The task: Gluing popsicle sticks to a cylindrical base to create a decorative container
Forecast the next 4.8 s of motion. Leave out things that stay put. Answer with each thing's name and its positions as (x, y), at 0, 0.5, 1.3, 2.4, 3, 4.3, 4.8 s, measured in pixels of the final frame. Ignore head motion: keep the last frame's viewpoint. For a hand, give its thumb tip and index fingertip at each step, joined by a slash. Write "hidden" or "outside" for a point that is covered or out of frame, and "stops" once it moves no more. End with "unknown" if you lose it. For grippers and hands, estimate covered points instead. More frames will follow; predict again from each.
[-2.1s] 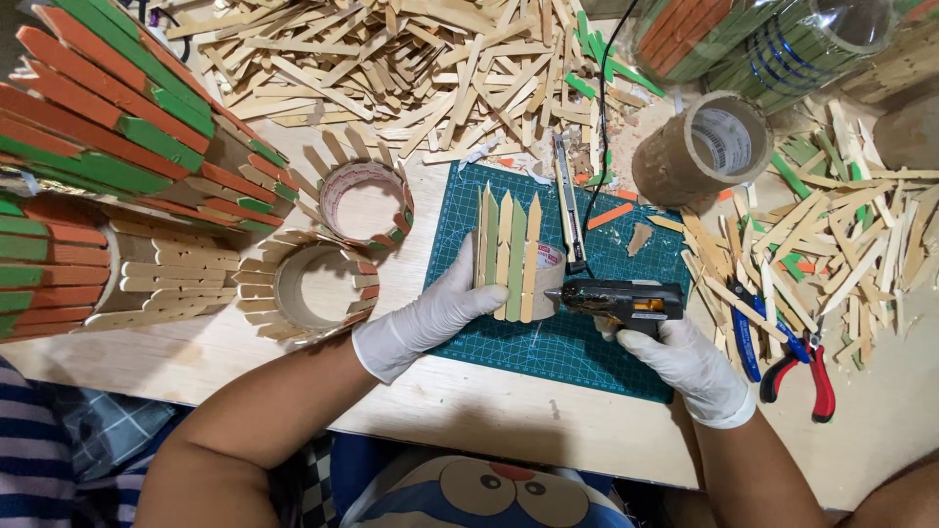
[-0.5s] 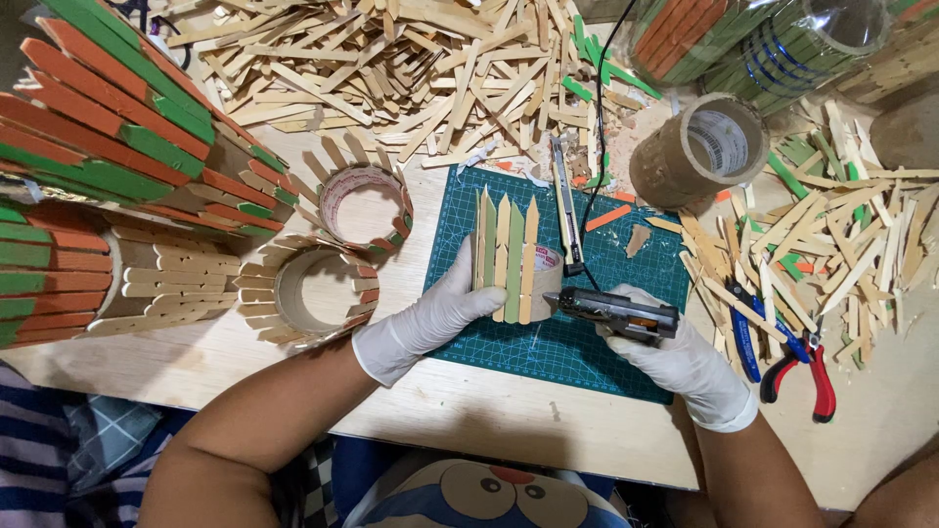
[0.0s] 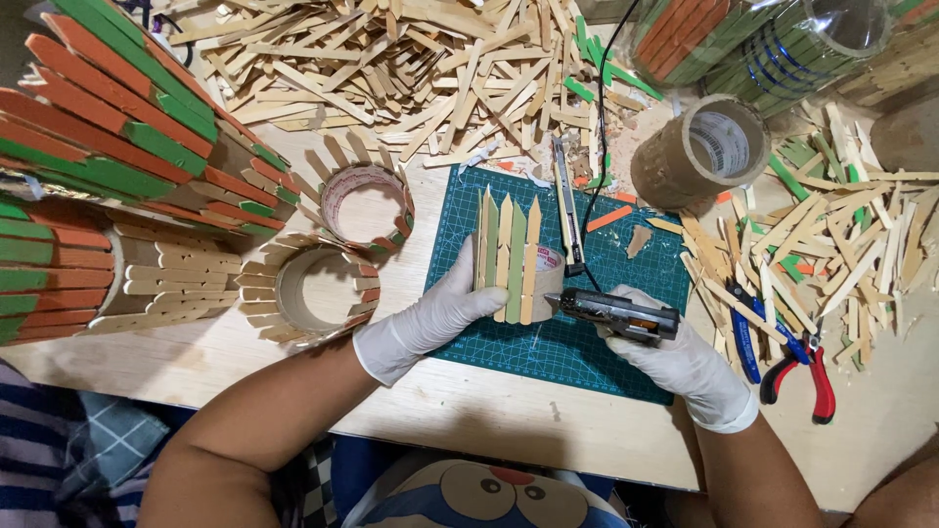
cardboard ring with pointed popsicle sticks: (518, 267) (518, 267) (510, 258) (524, 263) (526, 261) (543, 260) (508, 265)
black hot glue gun: (619, 314) (619, 315) (618, 323) (738, 123) stops
left hand: (507, 293)/(500, 219) (512, 293)/(504, 216) (516, 288)/(501, 213) (519, 298)/(516, 225) (526, 288)/(510, 210) (546, 291)/(535, 230) unknown
right hand: (603, 339)/(601, 319) (604, 338)/(604, 324) (627, 346)/(627, 326) (864, 245)/(875, 223) (921, 241)/(931, 227) outside (843, 221)/(839, 219)

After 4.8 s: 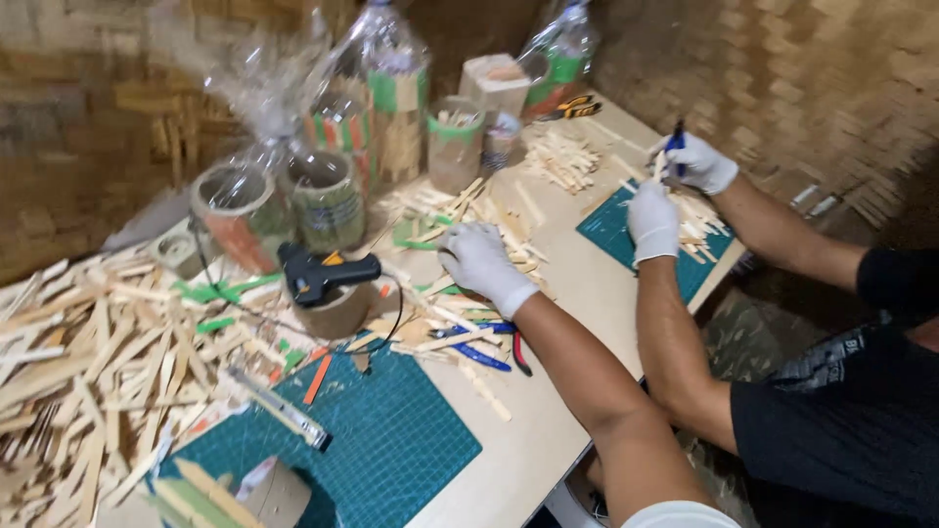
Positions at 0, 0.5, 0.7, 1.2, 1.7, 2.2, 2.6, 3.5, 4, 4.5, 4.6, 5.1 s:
cardboard ring with pointed popsicle sticks: (239, 517) outside outside (215, 512) (216, 518) (204, 513) outside outside outside outside outside outside
bunch of olive green popsicle sticks: hidden hidden hidden hidden (400, 215) (387, 227) (330, 458) outside outside outside outside (289, 525)
right hand: (440, 255)/(441, 252) (405, 212)/(403, 211) (398, 229)/(391, 221) (393, 234)/(394, 214) (393, 209)/(393, 198) (394, 213)/(393, 210) (318, 439)/(303, 422) (295, 513)/(270, 490) (294, 520)/(274, 502) (293, 515)/(281, 492) (292, 520)/(281, 495) (307, 510)/(280, 491)

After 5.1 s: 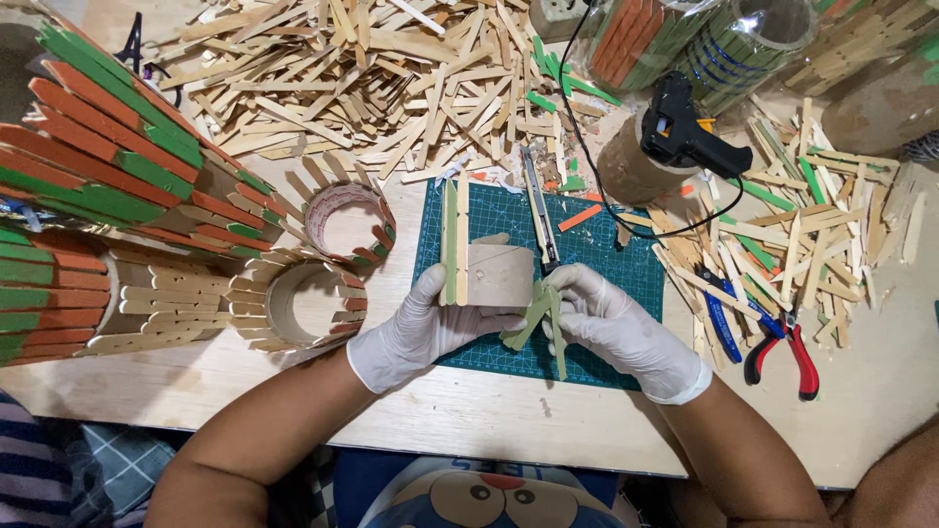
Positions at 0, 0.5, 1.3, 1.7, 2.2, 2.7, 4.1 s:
bunch of olive green popsicle sticks: (537, 317) (542, 318) (540, 305) (546, 312) (539, 310) (523, 342) (522, 349)
left hand: (433, 258)/(501, 242) (439, 266)/(496, 237) (449, 267)/(496, 236) (445, 266)/(497, 234) (434, 257)/(498, 237) (436, 272)/(496, 242) (454, 268)/(506, 241)
right hand: (555, 319)/(550, 289) (546, 320)/(555, 298) (540, 311)/(538, 281) (548, 315)/(539, 285) (548, 314)/(549, 296) (538, 330)/(537, 301) (533, 324)/(533, 292)

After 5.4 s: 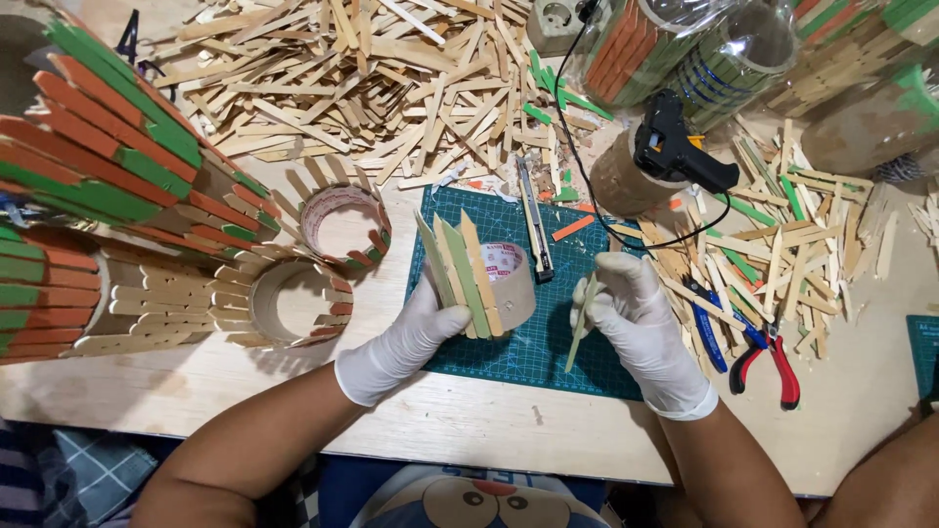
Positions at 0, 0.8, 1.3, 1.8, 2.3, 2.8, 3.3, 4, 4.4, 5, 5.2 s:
cardboard ring with pointed popsicle sticks: (481, 279) (484, 286) (483, 278) (490, 299) (476, 302) (519, 332) (516, 324) (517, 333) stops
single olive green popsicle stick: (581, 321) (590, 335) (582, 344) (574, 353) (565, 362) (576, 349) (567, 361) (566, 344) (564, 345) (555, 353) (550, 352)
left hand: (478, 318)/(468, 244) (499, 325)/(466, 232) (494, 318)/(460, 230) (505, 345)/(468, 237) (498, 345)/(443, 228) (511, 353)/(500, 269) (515, 361)/(509, 275) (516, 372)/(506, 296) (515, 378)/(507, 300) (516, 386)/(510, 310) (517, 385)/(511, 307)
right hand: (585, 302)/(603, 255) (594, 320)/(592, 289) unknown

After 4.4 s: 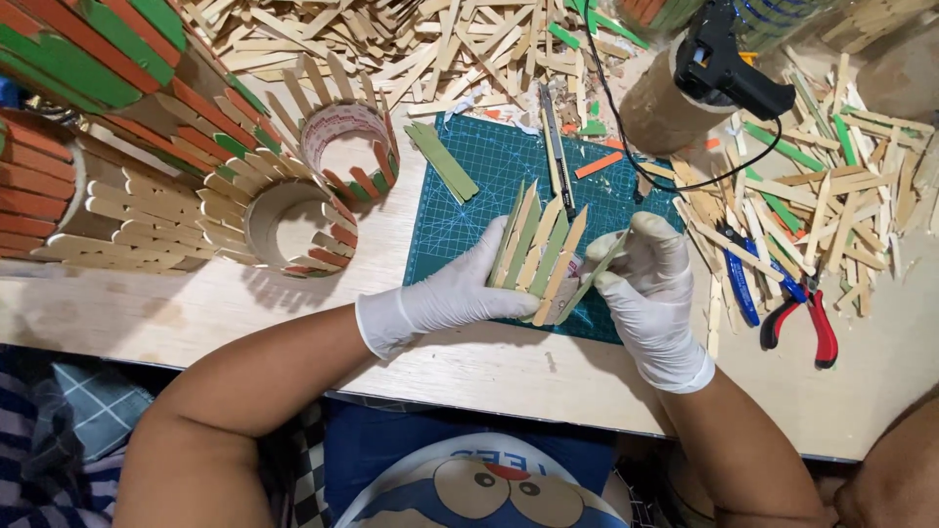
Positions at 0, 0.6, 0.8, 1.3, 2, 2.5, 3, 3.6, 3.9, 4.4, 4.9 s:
cardboard ring with pointed popsicle sticks: (540, 264) (546, 267) (543, 265) (525, 254) (531, 261) (520, 254) (517, 235) (520, 244) stops
single olive green popsicle stick: (593, 276) (583, 283) (578, 280) (560, 263) (564, 274) (555, 258) stops
left hand: (537, 308)/(532, 226) (539, 316)/(535, 236) (540, 314)/(536, 232) (528, 302)/(521, 213) (532, 308)/(527, 224) (529, 300)/(514, 203) (529, 289)/(503, 196) (532, 293)/(515, 201) stops
right hand: (593, 278)/(644, 213) (579, 289)/(625, 222) (576, 286)/(619, 216) (557, 267)/(570, 235) (552, 284)/(569, 253) (543, 318)/(553, 265) (522, 320)/(543, 249) (525, 314)/(546, 248) (522, 315)/(545, 246) (526, 319)/(553, 246) (525, 319)/(548, 254)

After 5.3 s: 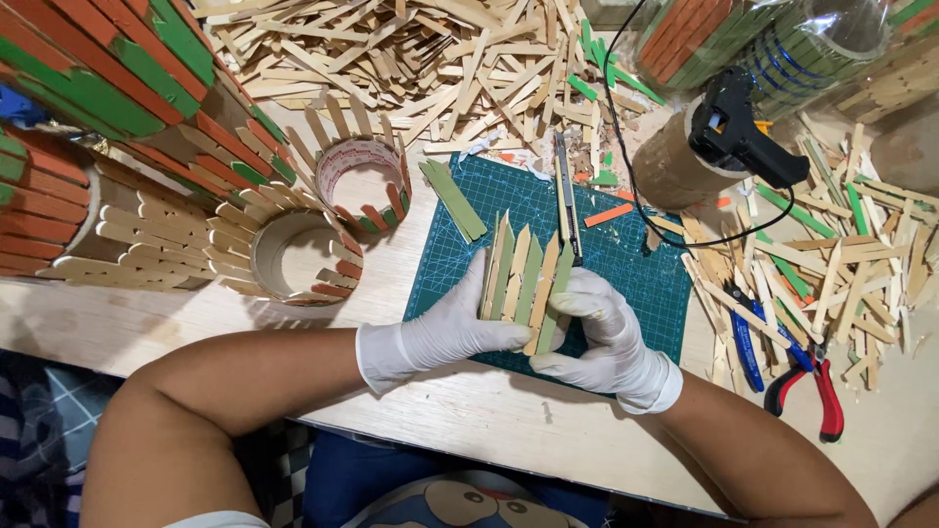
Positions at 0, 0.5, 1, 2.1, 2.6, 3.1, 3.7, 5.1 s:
cardboard ring with pointed popsicle sticks: (525, 289) (526, 285) (521, 283) (522, 285) (515, 274) (508, 267) (514, 265) (509, 258)
black hot glue gun: (738, 132) (738, 132) (738, 132) (736, 120) (802, 120) (618, 293) (620, 302) (608, 316)
single olive green popsicle stick: (555, 298) (556, 295) (544, 291) (532, 290) (522, 275) (513, 264) (521, 264) (522, 259)
left hand: (533, 341)/(523, 248) (531, 330)/(510, 235) (519, 317)/(509, 237) (516, 328)/(511, 230) (509, 313)/(501, 219) (513, 311)/(497, 222) (522, 312)/(504, 230) (527, 323)/(498, 228)
right hand: (528, 361)/(553, 296) (524, 358)/(558, 299) (519, 351)/(551, 302) (765, 170)/(745, 80) (763, 177)/(781, 106) (586, 328)/(578, 281) (589, 333)/(593, 279) (588, 353)/(578, 316)

